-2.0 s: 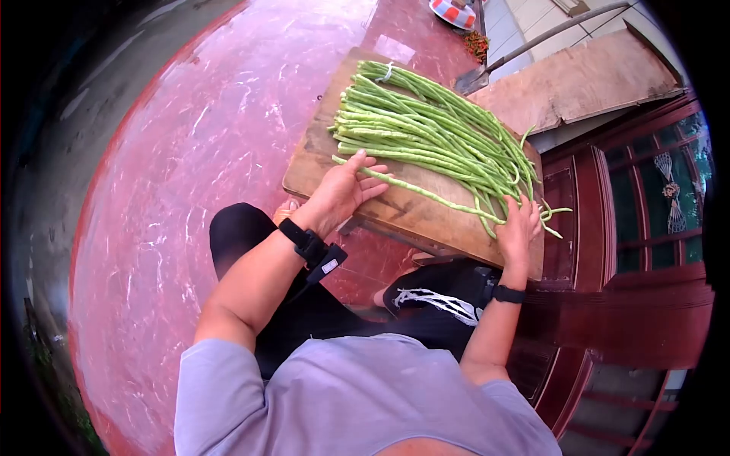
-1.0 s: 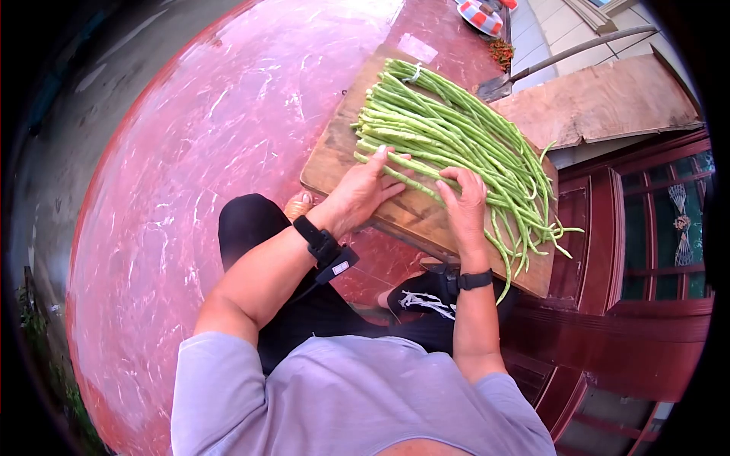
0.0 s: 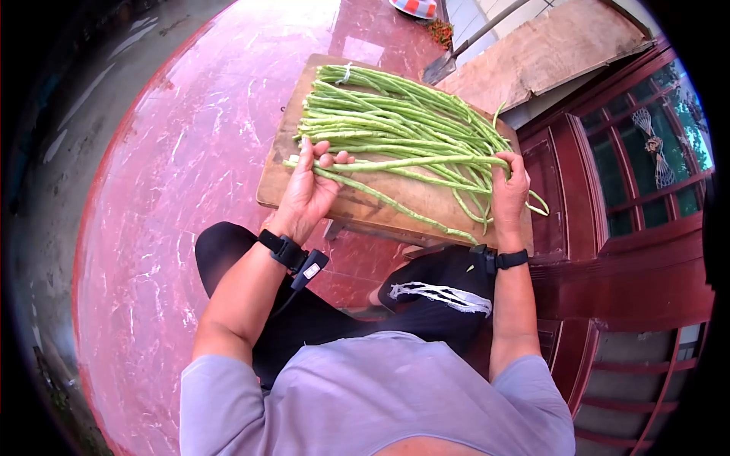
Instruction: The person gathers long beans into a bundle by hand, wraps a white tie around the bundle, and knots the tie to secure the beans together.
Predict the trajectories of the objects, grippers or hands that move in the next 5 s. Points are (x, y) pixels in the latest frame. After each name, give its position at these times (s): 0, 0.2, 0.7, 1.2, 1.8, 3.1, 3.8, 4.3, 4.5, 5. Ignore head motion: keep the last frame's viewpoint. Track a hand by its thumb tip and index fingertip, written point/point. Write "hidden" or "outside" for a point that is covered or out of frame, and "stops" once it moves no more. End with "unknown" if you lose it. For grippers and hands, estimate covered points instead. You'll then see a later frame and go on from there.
bunch of long green beans: (382, 182) (387, 180) (384, 184) (384, 185) (381, 190) (363, 197) (372, 199) (372, 193) (369, 196) (386, 194)
left hand: (302, 140)/(322, 147) (302, 138)/(324, 144) (304, 139)/(324, 146) (318, 143)/(326, 144) (321, 147)/(338, 143) (306, 148)/(334, 154) (305, 143)/(333, 143) (298, 139)/(328, 141) (288, 137)/(310, 149) (294, 124)/(309, 140)
right hand: (494, 164)/(499, 158) (506, 154)/(516, 143) (497, 137)/(506, 130) (551, 99)/(563, 93) (439, 188)/(435, 169) (381, 178)/(380, 163) (402, 192)/(401, 177) (405, 201)/(402, 187) (385, 217)/(395, 179) (401, 218)/(407, 178)

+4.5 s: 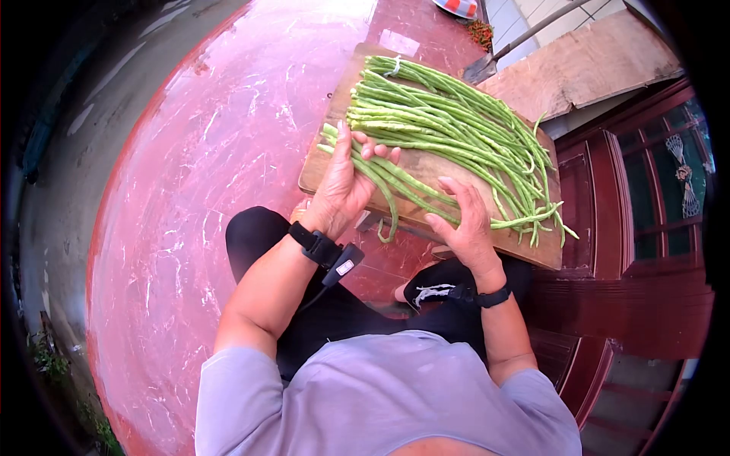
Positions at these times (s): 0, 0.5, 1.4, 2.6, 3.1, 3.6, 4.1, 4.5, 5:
bunch of long green beans: (417, 194) (434, 194) (437, 204) (425, 197) (418, 200) (434, 196) (429, 197) stops
left hand: (339, 124)/(361, 139) (347, 112)/(363, 131) (347, 137)/(366, 149) (359, 128)/(385, 120) (365, 129)/(374, 148) (353, 138)/(363, 150) (358, 136)/(371, 143) stops
right hand: (430, 217)/(444, 179) (444, 219)/(455, 179) (514, 196)/(508, 175) (439, 183)/(435, 179) (428, 204)/(433, 187) (491, 207)/(496, 191) (430, 150)/(432, 127) (428, 160)/(435, 143) (424, 167)/(432, 157)

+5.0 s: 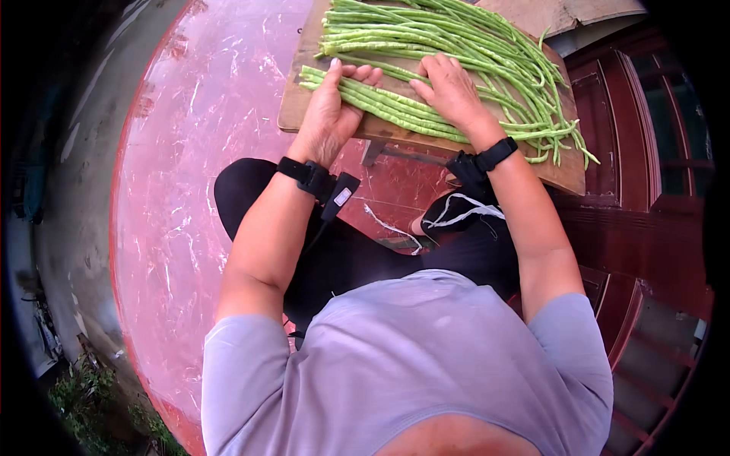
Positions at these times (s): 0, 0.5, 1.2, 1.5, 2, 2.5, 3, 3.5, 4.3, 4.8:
bunch of long green beans: (420, 117) (416, 117) (408, 114) (410, 114) (411, 109) (398, 107) (404, 108) (424, 114) (425, 119) (417, 110)
left hand: (334, 61)/(352, 68) (336, 59)/(357, 61) (340, 57)/(361, 51) (338, 56)/(365, 59) (333, 48)/(363, 37) (332, 52)/(345, 64) (348, 59)/(362, 69) (346, 64)/(358, 73) (344, 61)/(364, 59) (348, 57)/(365, 50)
right hand: (416, 84)/(423, 71) (436, 83)/(441, 76) (412, 95)/(415, 89) (420, 94)/(421, 80) (426, 99)/(423, 83) (389, 126)/(398, 75) (395, 122)/(395, 82) (425, 69)/(429, 55) (429, 77)/(432, 67) (430, 101)/(431, 87)

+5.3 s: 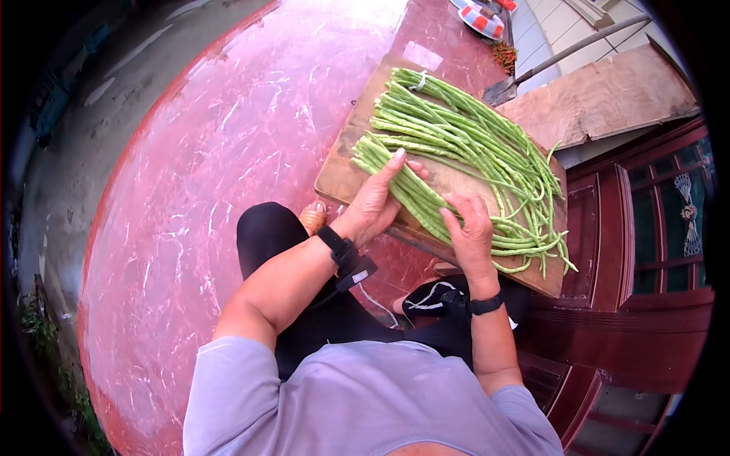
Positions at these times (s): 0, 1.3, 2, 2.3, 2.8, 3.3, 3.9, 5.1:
bunch of long green beans: (435, 214) (436, 214) (442, 220) (441, 220) (437, 215) (437, 214) (430, 209) (421, 200)
left hand: (400, 153)/(412, 162) (396, 155)/(400, 161) (398, 153)/(405, 154) (399, 154)/(406, 152) (402, 155)/(412, 151) (401, 153)/(413, 154) (404, 154)/(417, 163) (411, 164)/(406, 161)
right hand: (445, 213)/(446, 198) (441, 167)/(445, 153) (462, 170)/(463, 160) (453, 202)/(455, 191) (446, 204)/(448, 192) (448, 194)/(445, 176) (439, 197)/(433, 180) (413, 207)/(425, 182)

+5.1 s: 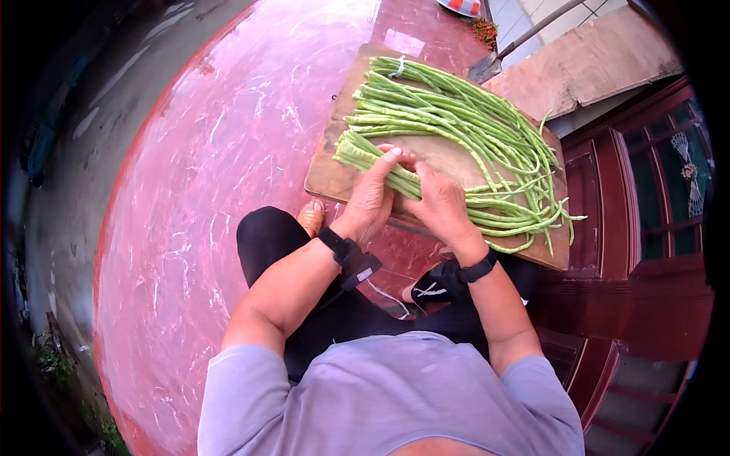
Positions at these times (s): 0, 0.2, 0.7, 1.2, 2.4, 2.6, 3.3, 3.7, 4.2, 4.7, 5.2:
bunch of long green beans: (413, 187) (433, 198) (433, 195) (437, 197) (439, 186) (432, 186) (429, 186) (410, 168) (428, 180) (432, 190) (428, 182)
white plastic tie strip: (390, 296) (390, 296) (390, 296) (390, 296) (390, 296) (390, 296) (390, 296) (390, 296) (368, 294) (455, 174) (401, 109)
left hand: (397, 151)/(392, 149) (390, 152)/(386, 153) (391, 147)/(392, 137) (393, 149)/(395, 136) (379, 135)/(381, 137) (375, 134)/(377, 135) (384, 136)/(383, 136) (382, 138)/(389, 140) (392, 130)/(406, 135) (397, 136)/(400, 135) (411, 143)/(405, 134)
right hand: (406, 195)/(415, 168) (421, 171)/(423, 143) (441, 148)/(443, 140) (456, 187)/(454, 175) (522, 170)/(527, 153) (531, 176)/(539, 153) (386, 292)/(385, 290) (389, 304)/(390, 301) (373, 296)/(375, 297) (490, 171)/(475, 158) (422, 111)/(416, 109)

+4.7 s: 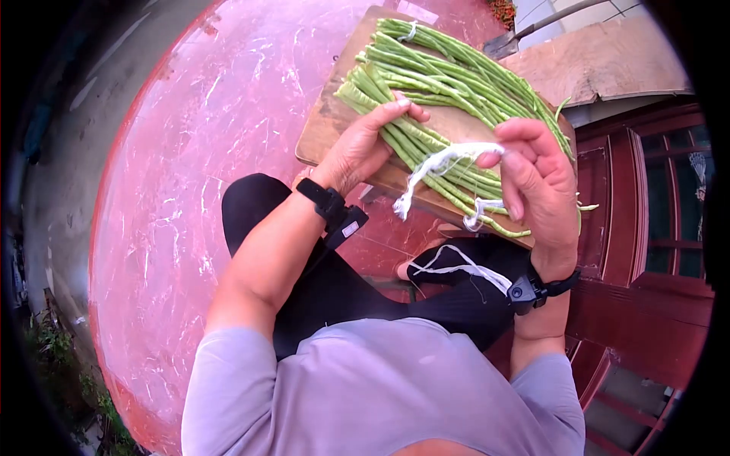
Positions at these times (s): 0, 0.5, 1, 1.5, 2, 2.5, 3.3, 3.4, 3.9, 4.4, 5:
bunch of long green beans: (439, 165) (437, 157) (441, 159) (441, 161) (430, 168) (453, 163) (455, 163) (456, 165) (467, 169) (423, 172) (425, 176)
white plastic tie strip: (470, 150) (409, 71) (414, 90) (414, 105) (399, 111) (396, 114) (380, 113) (389, 103) (392, 110) (376, 115) (375, 114)
left hand: (404, 101)/(407, 101) (421, 110)/(413, 100) (425, 120)/(406, 105) (413, 104)/(403, 97) (400, 94)/(393, 91) (391, 99)/(371, 106) (379, 123)/(381, 122) (383, 128)/(384, 120) (380, 129)/(380, 123) (376, 118)/(378, 120) (374, 111)/(369, 114)
right hand: (514, 152)/(497, 134) (434, 76)/(428, 73) (440, 90)/(438, 84) (426, 107)/(429, 99) (399, 118)/(410, 117) (380, 128)/(383, 125) (382, 140)/(387, 137) (383, 142)/(389, 140) (381, 142)/(385, 135) (386, 114)/(374, 96) (391, 122)/(390, 107)

